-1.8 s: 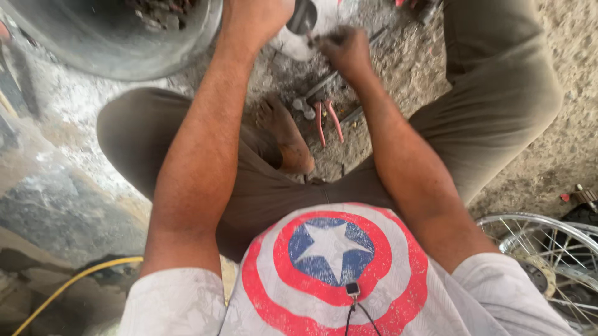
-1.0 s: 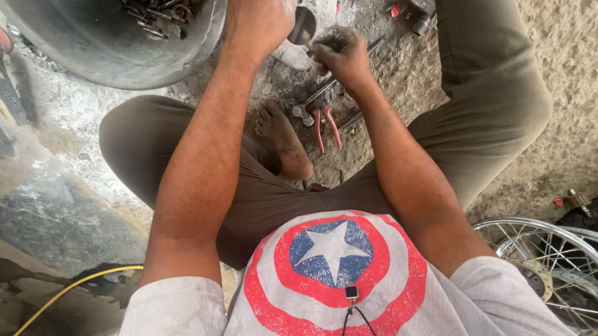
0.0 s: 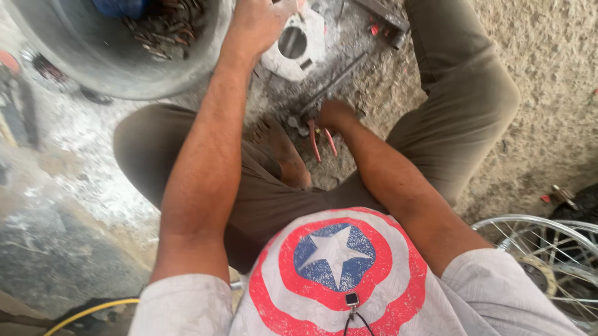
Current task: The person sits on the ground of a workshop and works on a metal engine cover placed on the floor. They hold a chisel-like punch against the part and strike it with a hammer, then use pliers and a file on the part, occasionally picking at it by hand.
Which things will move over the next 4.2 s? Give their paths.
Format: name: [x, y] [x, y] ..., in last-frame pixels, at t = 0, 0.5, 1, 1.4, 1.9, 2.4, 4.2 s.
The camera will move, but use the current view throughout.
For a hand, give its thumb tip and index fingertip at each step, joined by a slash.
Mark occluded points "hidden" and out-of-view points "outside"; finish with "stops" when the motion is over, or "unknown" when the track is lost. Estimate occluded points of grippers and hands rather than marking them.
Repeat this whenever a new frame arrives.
pink-handled pliers: [319, 133] [317, 132] [321, 114] [330, 59] [316, 47] [316, 48] [305, 69]
right hand: [312, 121]/[326, 115] [313, 126]/[327, 124] [320, 121]/[324, 121] [316, 85]/[313, 86] [309, 73]/[321, 83] [309, 74]/[324, 84] [300, 95]/[305, 102]

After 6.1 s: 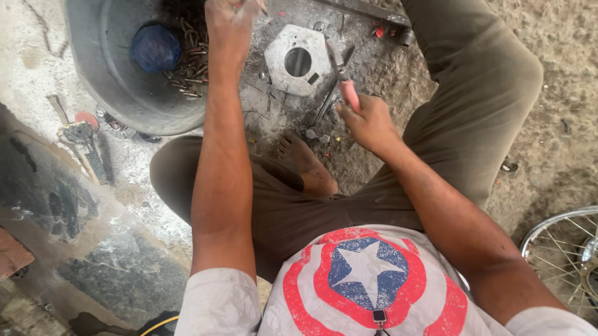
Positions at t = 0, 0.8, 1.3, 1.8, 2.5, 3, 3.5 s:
pink-handled pliers: [345, 82] [334, 96] [334, 98] [331, 103] [325, 93] [349, 86] [339, 98]
left hand: outside/[249, 4] [278, 6]/[263, 2] unknown
right hand: [340, 108]/[347, 115] [333, 120]/[346, 121] [333, 119]/[345, 119] [334, 116]/[334, 109] [327, 118]/[337, 116] [347, 104]/[351, 105] [338, 113]/[344, 113]

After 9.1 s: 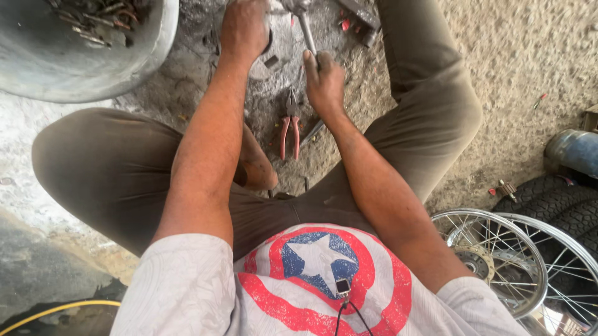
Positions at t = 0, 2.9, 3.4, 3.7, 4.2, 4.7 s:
metal-handled ball-peen hammer: [307, 35] [310, 38] [307, 41] [298, 46] [296, 45] [301, 47]
right hand: [308, 53]/[310, 68] [302, 54]/[300, 65] [302, 54]/[303, 68] [298, 63]/[299, 75] stops

